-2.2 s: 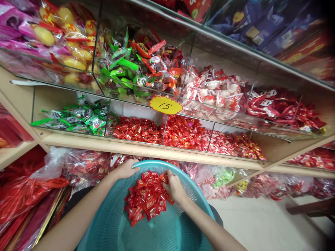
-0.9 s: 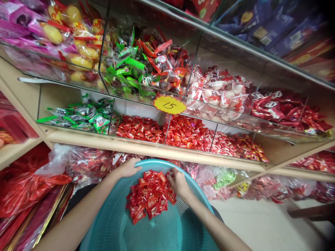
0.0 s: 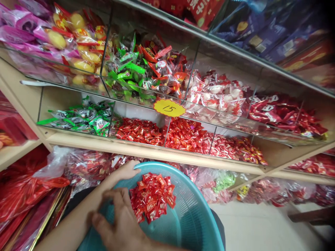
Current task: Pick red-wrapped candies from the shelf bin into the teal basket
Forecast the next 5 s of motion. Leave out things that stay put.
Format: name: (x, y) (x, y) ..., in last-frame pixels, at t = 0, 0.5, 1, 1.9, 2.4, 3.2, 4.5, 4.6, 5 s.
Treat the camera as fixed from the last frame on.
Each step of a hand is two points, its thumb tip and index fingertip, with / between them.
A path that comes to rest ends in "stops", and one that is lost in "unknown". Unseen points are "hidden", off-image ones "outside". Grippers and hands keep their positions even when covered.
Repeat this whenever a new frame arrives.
teal plastic basket: (156, 213) (151, 206) (153, 199) (154, 200) (154, 206) (152, 212) (149, 213) stops
handful of red-wrapped candies: hidden hidden hidden (186, 135) (184, 136) (165, 165) (152, 177) (152, 177) (159, 173)
right hand: (95, 220)/(105, 190) (157, 168)/(152, 161) (177, 135)/(184, 127) (184, 138)/(182, 131) (182, 138)/(180, 132) (166, 170)/(163, 161) (147, 180)/(148, 176) (146, 181)/(148, 176) (157, 178)/(157, 171)

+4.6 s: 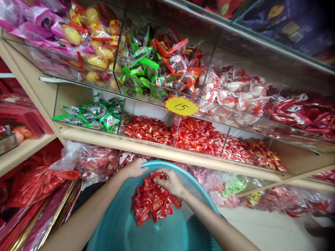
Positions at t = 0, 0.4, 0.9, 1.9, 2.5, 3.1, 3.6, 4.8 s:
teal plastic basket: (156, 212) (156, 213) (157, 215) (160, 208) (160, 203) (160, 201) (161, 199) (161, 208)
handful of red-wrapped candies: (160, 176) (167, 173) (168, 184) hidden hidden hidden hidden hidden
handful of red-wrapped candies: hidden hidden hidden hidden hidden hidden (203, 132) (192, 128)
right hand: (154, 180)/(156, 174) (165, 177)/(165, 170) (166, 192)/(162, 191) (204, 143)/(202, 140) (192, 144)/(196, 141) (191, 144)/(195, 143) (195, 137)/(199, 136) (187, 131)/(187, 126)

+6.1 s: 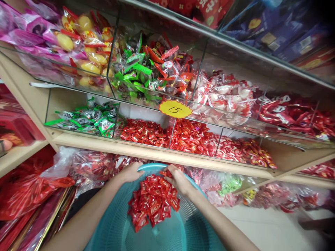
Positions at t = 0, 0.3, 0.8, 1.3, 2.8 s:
teal plastic basket: (155, 213) (155, 213) (155, 213) (155, 215) (159, 207)
handful of red-wrapped candies: (167, 174) (164, 174) (173, 173) (169, 183) hidden
right hand: (167, 177)/(164, 173) (164, 178)/(161, 172) (166, 176)/(166, 174) (168, 189)/(167, 181) (186, 139)/(181, 137)

